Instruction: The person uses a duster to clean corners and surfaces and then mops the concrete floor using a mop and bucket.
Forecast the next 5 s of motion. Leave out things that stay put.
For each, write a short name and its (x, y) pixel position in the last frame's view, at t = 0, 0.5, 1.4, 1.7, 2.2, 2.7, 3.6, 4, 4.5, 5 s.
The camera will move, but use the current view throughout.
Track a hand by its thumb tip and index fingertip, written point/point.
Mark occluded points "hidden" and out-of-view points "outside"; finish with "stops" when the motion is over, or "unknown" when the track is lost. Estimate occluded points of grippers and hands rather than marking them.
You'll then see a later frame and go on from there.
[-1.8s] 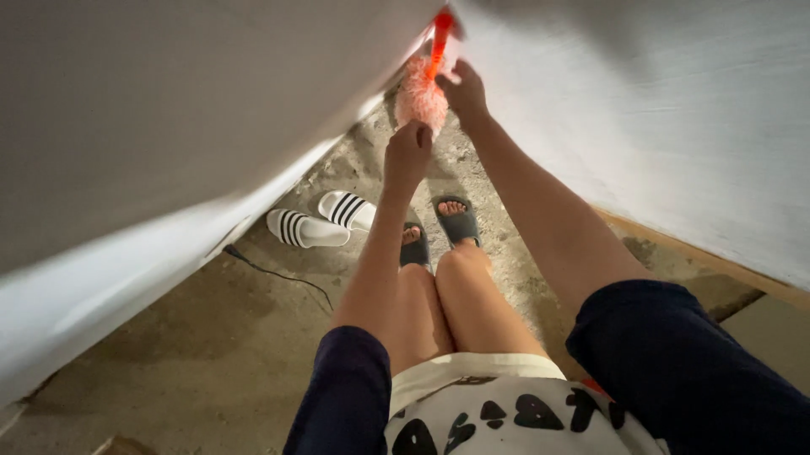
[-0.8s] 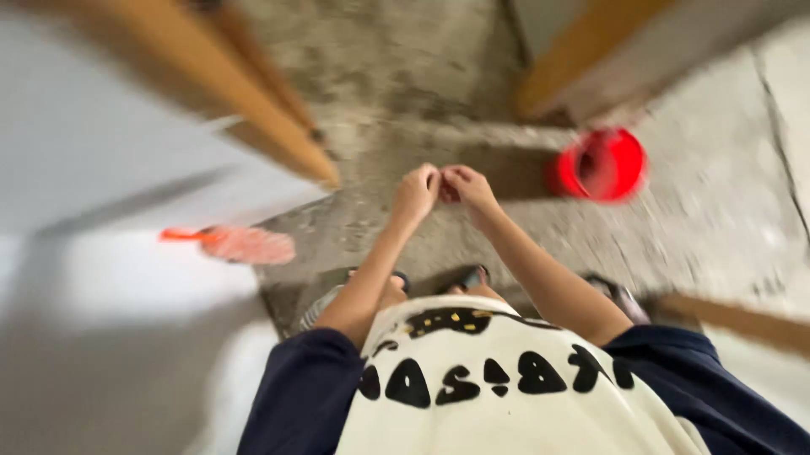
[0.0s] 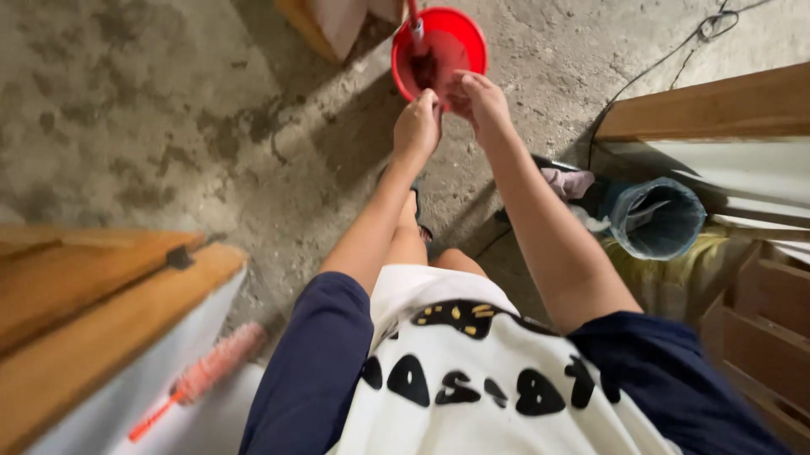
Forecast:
mop with metal handle: (415, 23) outside (394, 164) (415, 171) (431, 184) (430, 164) (432, 139) (442, 162) (444, 163) (451, 186)
left hand: (442, 103)/(435, 104) (438, 34)/(435, 33) (413, 99)/(405, 97) (437, 101)/(426, 95) (439, 121)/(437, 126) (436, 142)/(429, 150) (430, 157)/(420, 154) (430, 142)/(445, 151) (440, 140)/(439, 148) (457, 150)/(456, 158)
right hand: (465, 80)/(452, 79) (456, 65)/(450, 62) (451, 73)/(444, 74) (438, 70)/(432, 80) (432, 94)/(431, 102) (421, 95)/(424, 102) (417, 126)/(422, 130) (430, 107)/(438, 114) (425, 119)/(437, 122) (433, 119)/(441, 124)

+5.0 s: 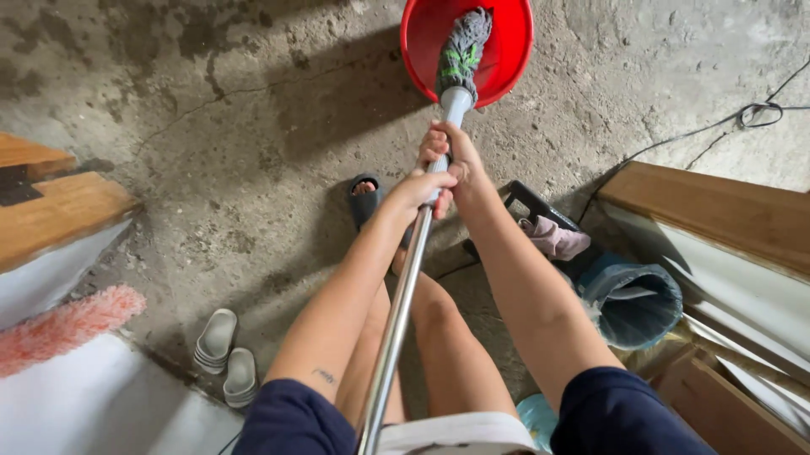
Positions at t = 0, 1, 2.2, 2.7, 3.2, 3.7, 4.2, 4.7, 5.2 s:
mop with metal handle: (428, 209) (439, 196) (42, 125) outside outside outside hidden hidden hidden
left hand: (453, 177)/(449, 186) (441, 219)/(442, 215) (6, 208)/(10, 200) outside outside outside unknown
right hand: (434, 121)/(443, 132) (445, 133)/(444, 143) (44, 26)/(40, 43) outside outside outside unknown

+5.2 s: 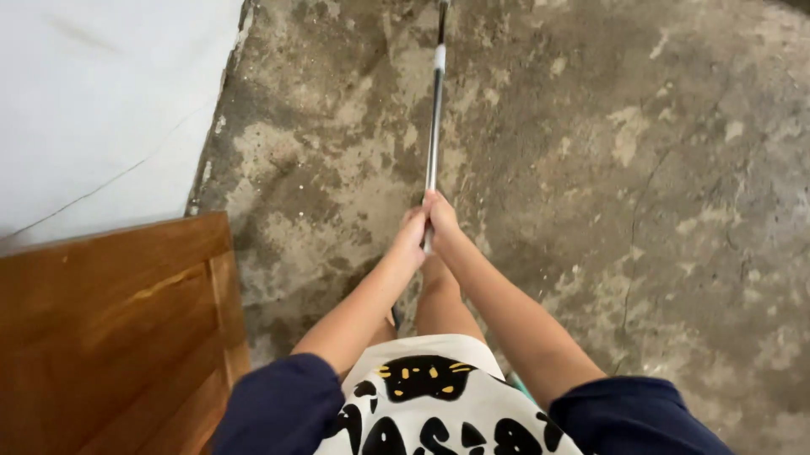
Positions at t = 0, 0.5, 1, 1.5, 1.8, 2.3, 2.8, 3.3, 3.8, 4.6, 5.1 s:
mop with metal handle: (438, 82) outside outside outside outside outside outside outside outside outside outside
left hand: (428, 198)/(433, 207) (450, 111)/(450, 119) (451, 14)/(450, 31) (434, 73)/(435, 84) (441, 10)/(439, 23) (426, 49)/(427, 62) outside/(446, 6) outside/(447, 2) (458, 25)/(446, 14) outside (467, 64)/(459, 41)
right hand: (428, 189)/(425, 192) (453, 91)/(448, 101) (452, 4)/(442, 22) (439, 55)/(433, 68) outside/(433, 0) (428, 39)/(417, 45) outside outside (456, 18)/(445, 19) outside/(467, 0) (469, 61)/(457, 63)

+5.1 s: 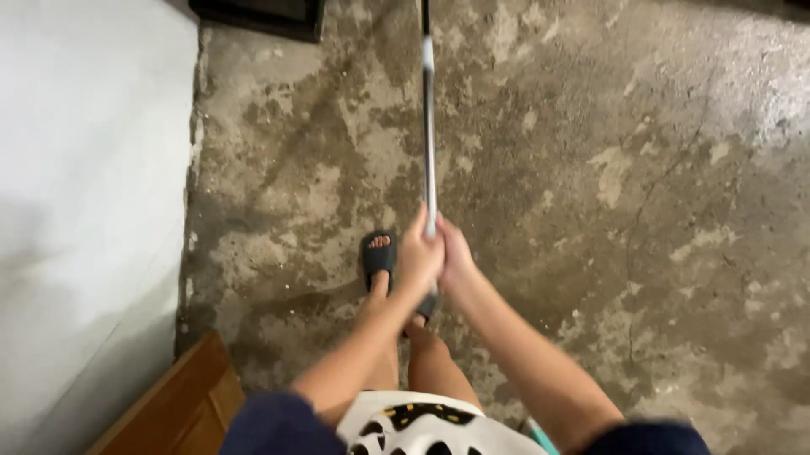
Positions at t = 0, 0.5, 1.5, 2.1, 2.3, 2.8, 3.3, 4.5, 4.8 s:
mop with metal handle: (428, 86) (434, 95) (503, 72) (550, 67) (548, 82) (513, 86) (447, 177) (378, 112) (355, 158)
left hand: (436, 235)/(423, 207) (425, 247)/(411, 218) (489, 159)/(479, 130) (547, 155)/(538, 138) (537, 198)/(524, 171) (505, 172)/(494, 153) (447, 318)/(438, 296) (402, 188)/(396, 180) (390, 300)/(381, 280)
right hand: (437, 216)/(426, 223) (426, 228)/(415, 237) (487, 146)/(477, 150) (536, 140)/(526, 146) (525, 183)/(515, 189) (500, 156)/(486, 165) (447, 299)/(431, 310) (396, 176)/(389, 191) (390, 278)/(381, 295)

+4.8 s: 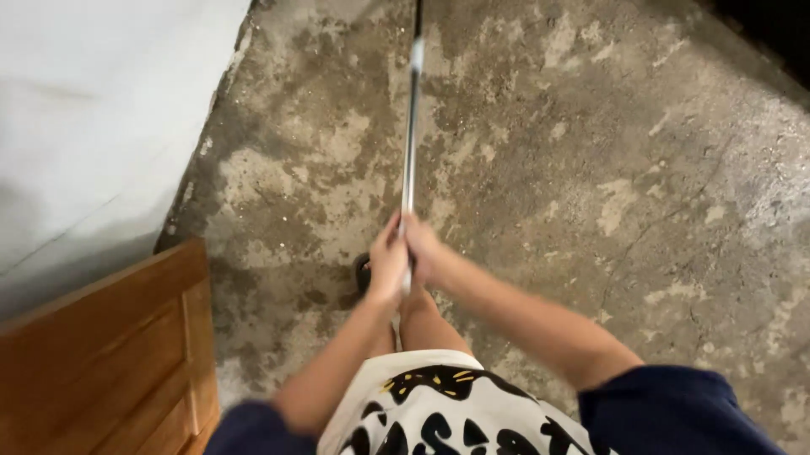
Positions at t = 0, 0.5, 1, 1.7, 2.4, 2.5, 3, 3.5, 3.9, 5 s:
mop with metal handle: (414, 86) (427, 37) (388, 133) (363, 162) (314, 184) (315, 196) (299, 186) (265, 223) (275, 174) (271, 201)
left hand: (404, 227)/(400, 210) (423, 126)/(417, 114) (374, 242)/(373, 228) (356, 245)/(354, 232) (326, 281)/(321, 265) (327, 311)/(326, 294) (315, 276)/(311, 263) (286, 341)/(278, 321) (294, 247)/(291, 236) (308, 303)/(300, 288)
right hand: (406, 213)/(393, 226) (421, 112)/(408, 121) (377, 225)/(363, 240) (358, 232)/(343, 245) (330, 264)/(317, 280) (334, 289)/(324, 303) (316, 257)/(304, 274) (305, 309)/(293, 320) (300, 229)/(290, 243) (316, 279)/(305, 291)

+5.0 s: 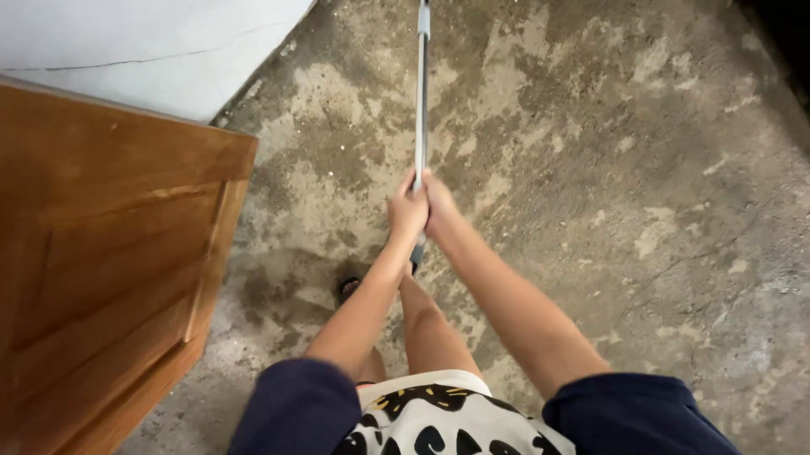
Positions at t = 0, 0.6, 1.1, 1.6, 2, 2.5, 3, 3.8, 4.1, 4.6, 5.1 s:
mop with metal handle: (423, 66) (433, 69) (431, 60) (413, 77) (404, 59) (353, 134) (372, 118) (424, 172) (441, 175) (492, 172) (477, 176)
left hand: (423, 182)/(414, 168) (432, 155)/(424, 135) (410, 172)/(406, 153) (402, 209)/(395, 194) (416, 171)/(404, 157) (354, 280)/(345, 262) (361, 232)/(355, 215) (372, 278)/(374, 254) (379, 273)/(379, 255) (434, 259)/(434, 241) (428, 255)/(426, 242)
right hand: (425, 169)/(411, 178) (434, 145)/(421, 147) (412, 165)/(394, 172) (408, 196)/(388, 208) (416, 156)/(403, 171) (361, 257)/(352, 270) (368, 217)/(353, 223) (384, 258)/(363, 263) (386, 258)/(364, 267) (437, 246)/(425, 246) (435, 242)/(416, 248)

